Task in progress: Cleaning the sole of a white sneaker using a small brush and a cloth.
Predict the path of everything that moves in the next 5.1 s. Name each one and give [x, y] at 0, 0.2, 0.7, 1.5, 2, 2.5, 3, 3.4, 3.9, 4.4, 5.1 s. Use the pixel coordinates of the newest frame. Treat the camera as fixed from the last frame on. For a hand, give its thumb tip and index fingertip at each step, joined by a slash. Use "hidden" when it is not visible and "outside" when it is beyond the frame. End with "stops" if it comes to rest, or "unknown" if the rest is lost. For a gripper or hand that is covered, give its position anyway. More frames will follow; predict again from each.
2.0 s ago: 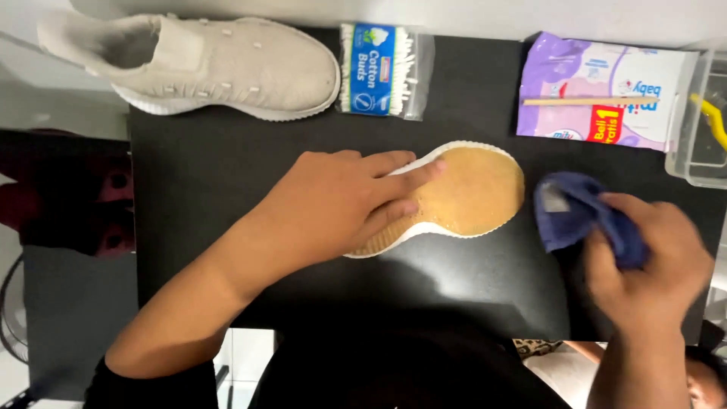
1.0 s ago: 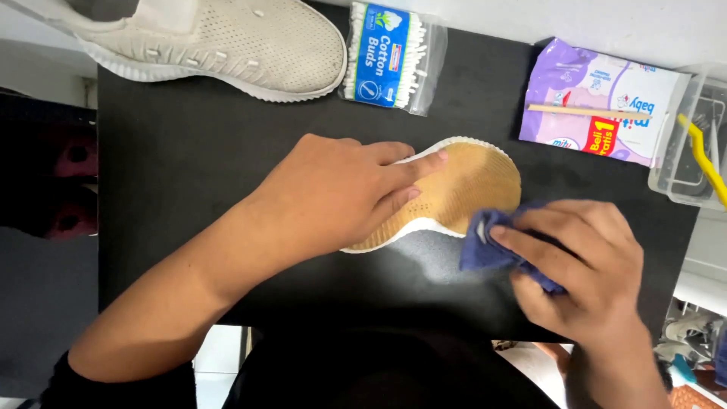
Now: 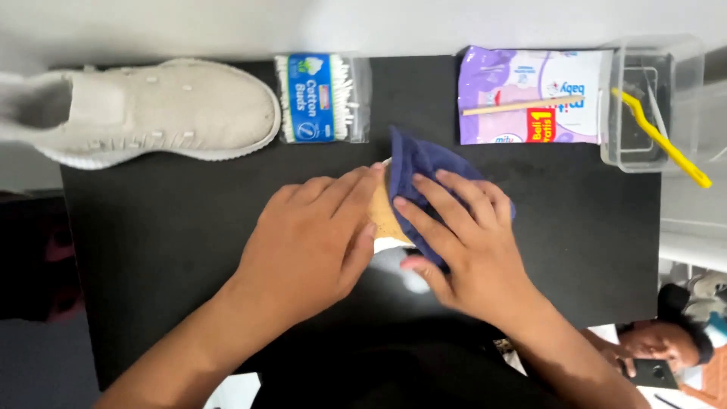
white sneaker with tan sole: [384, 210] [393, 206] [396, 207] [398, 205] [399, 204] [399, 206] [395, 205] [390, 210] stops
dark blue cloth: [432, 193] [482, 203] [559, 194] [559, 194] [544, 195] [590, 204] stops
small yellow brush: [659, 136] [659, 136] [659, 136] [659, 136] [659, 136] [659, 136] [690, 154] [671, 178] [654, 186] [697, 173] [457, 175]
right hand: [403, 263]/[399, 205] [481, 221]/[477, 195] [595, 224]/[642, 192] [656, 143]/[673, 138] [509, 238]/[537, 199] [669, 166]/[687, 151] [695, 169]/[705, 174] [678, 194]/[681, 198] [662, 198]/[670, 201] [708, 217]/[675, 206] [483, 129]/[504, 171]

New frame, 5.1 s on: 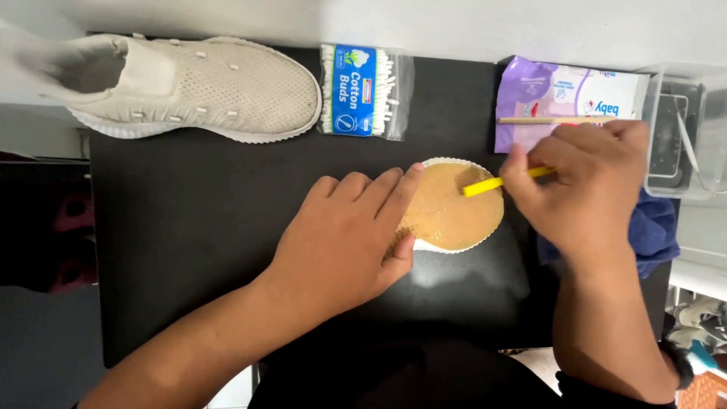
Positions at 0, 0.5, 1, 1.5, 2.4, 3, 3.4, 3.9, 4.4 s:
white sneaker with tan sole: [427, 211] [430, 210] [401, 202] [404, 201] [410, 198] stops
small yellow brush: [500, 182] [489, 188] [489, 199] [502, 175] [468, 207] [482, 224] [474, 170] [450, 145] [469, 160]
left hand: [406, 233]/[416, 168] [409, 225]/[418, 166] [382, 221]/[386, 155] [383, 222]/[388, 156] [395, 220]/[394, 160] [394, 217]/[394, 156] [400, 217]/[385, 148] [400, 211]/[381, 134] [399, 215]/[382, 136]
right hand: [524, 139]/[540, 182] [495, 152]/[516, 179] [504, 167]/[515, 199] [510, 144]/[538, 187] [474, 214]/[472, 205] [491, 231]/[485, 229] [476, 172]/[479, 170] [458, 147]/[460, 148] [485, 169]/[477, 169]

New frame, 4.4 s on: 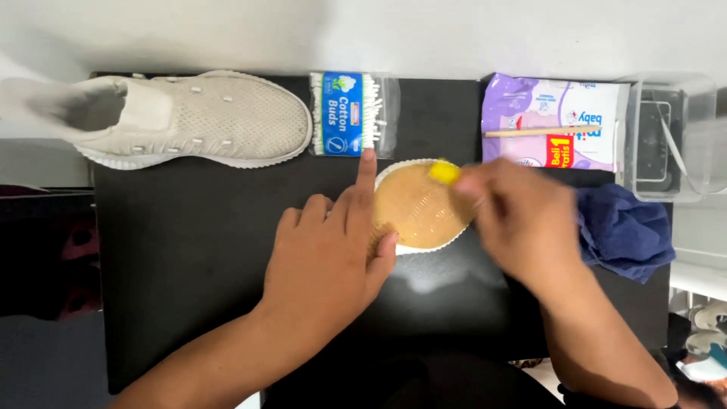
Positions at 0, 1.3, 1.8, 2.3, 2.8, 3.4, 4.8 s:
white sneaker with tan sole: [399, 214] [406, 212] [403, 213] [400, 216] [399, 215] [409, 222] [413, 221]
small yellow brush: [456, 176] [478, 173] [476, 171] [441, 177] [448, 165] [487, 184] [481, 181]
left hand: [391, 231]/[370, 158] [390, 235]/[383, 174] [392, 236]/[381, 173] [393, 235]/[374, 173] [392, 232]/[372, 172] [413, 240]/[384, 187] [415, 240]/[383, 197]
right hand: [473, 183]/[466, 184] [486, 180]/[488, 182] [481, 172]/[481, 169] [448, 181]/[447, 177] [458, 164]/[456, 162] [477, 182]/[480, 174] [486, 184]/[489, 182]

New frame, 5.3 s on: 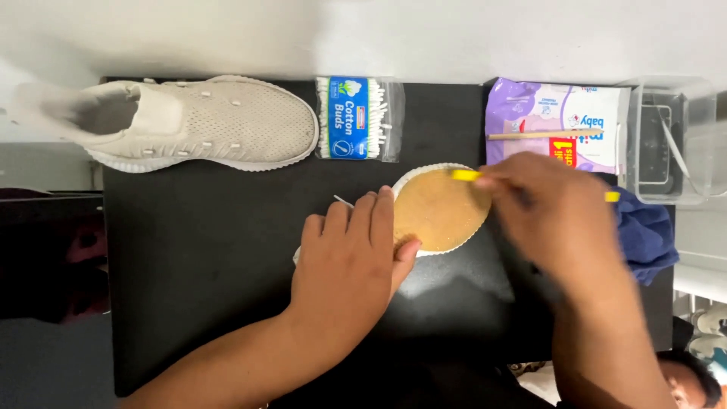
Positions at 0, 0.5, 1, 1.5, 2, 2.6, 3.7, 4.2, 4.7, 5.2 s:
small yellow brush: [477, 176] [496, 196] [521, 226] [505, 200] [507, 200] [521, 192] [467, 244] [446, 173] [437, 183] [440, 173]
left hand: [417, 236]/[384, 191] [413, 234]/[385, 190] [413, 235]/[384, 191] [414, 232]/[384, 188] [414, 233]/[384, 188] [413, 233]/[382, 190] [417, 235]/[385, 187] [414, 235]/[381, 185] [414, 230]/[382, 171] [414, 230]/[382, 167]
right hand: [484, 181]/[485, 178] [497, 209]/[501, 205] [521, 233]/[524, 233] [506, 207]/[507, 209] [507, 211]/[508, 207] [523, 200]/[524, 202] [470, 257]/[470, 247] [450, 186]/[456, 182] [441, 192]/[460, 201] [441, 179]/[458, 190]

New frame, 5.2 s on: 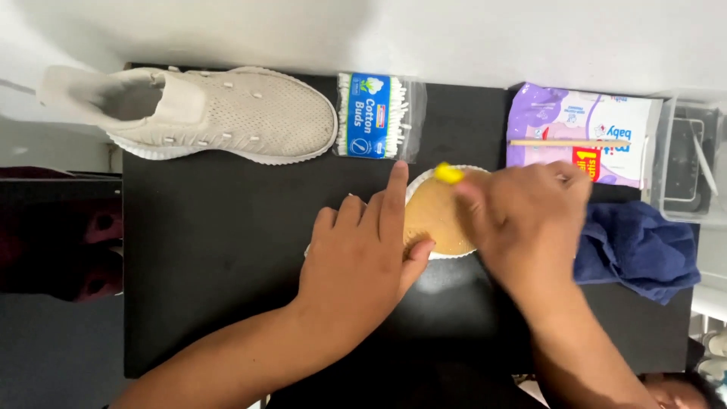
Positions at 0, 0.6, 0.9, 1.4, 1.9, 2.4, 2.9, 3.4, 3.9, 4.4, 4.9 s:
small yellow brush: [459, 177] [441, 207] [461, 199] [461, 199] [496, 188] [484, 196] [505, 190] [541, 209] [509, 183] [460, 194] [489, 172]
left hand: [427, 234]/[400, 169] [431, 235]/[401, 169] [428, 237]/[402, 171] [429, 236]/[402, 169] [427, 236]/[401, 171] [427, 238]/[400, 174] [426, 238]/[400, 174] [423, 238]/[417, 185] [426, 237]/[400, 175] stops
right hand: [459, 184]/[476, 196] [441, 216]/[451, 222] [463, 211]/[468, 214] [460, 208]/[468, 210] [498, 189]/[500, 189] [495, 194]/[487, 202] [509, 197]/[511, 193] [534, 209]/[534, 217] [511, 192]/[512, 190] [461, 206]/[477, 216] [495, 177]/[498, 175]

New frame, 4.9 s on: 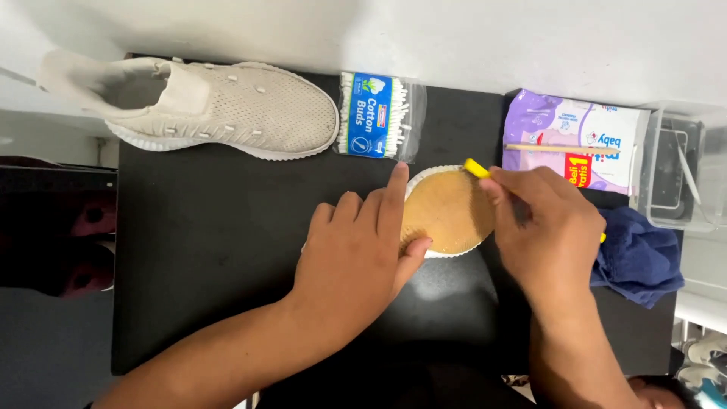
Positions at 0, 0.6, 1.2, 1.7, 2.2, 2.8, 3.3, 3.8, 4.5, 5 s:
small yellow brush: [486, 174] [458, 197] [483, 156] [466, 226] [488, 259] [484, 246] [518, 232] [523, 201] [538, 240] [458, 246]
left hand: [427, 233]/[399, 169] [429, 234]/[400, 164] [426, 231]/[398, 160] [425, 235]/[399, 161] [419, 227]/[403, 167] [419, 227]/[405, 171] [419, 226]/[405, 172] [419, 226]/[404, 175] [417, 225]/[402, 169] [400, 213]/[402, 169]
right hand: [492, 179]/[495, 177] [468, 192]/[462, 198] [486, 151]/[488, 158] [465, 236]/[474, 230] [491, 266]/[492, 258] [482, 257]/[485, 254] [517, 241]/[525, 241] [525, 208]/[531, 202] [528, 242]/[534, 238] [455, 256]/[464, 249]

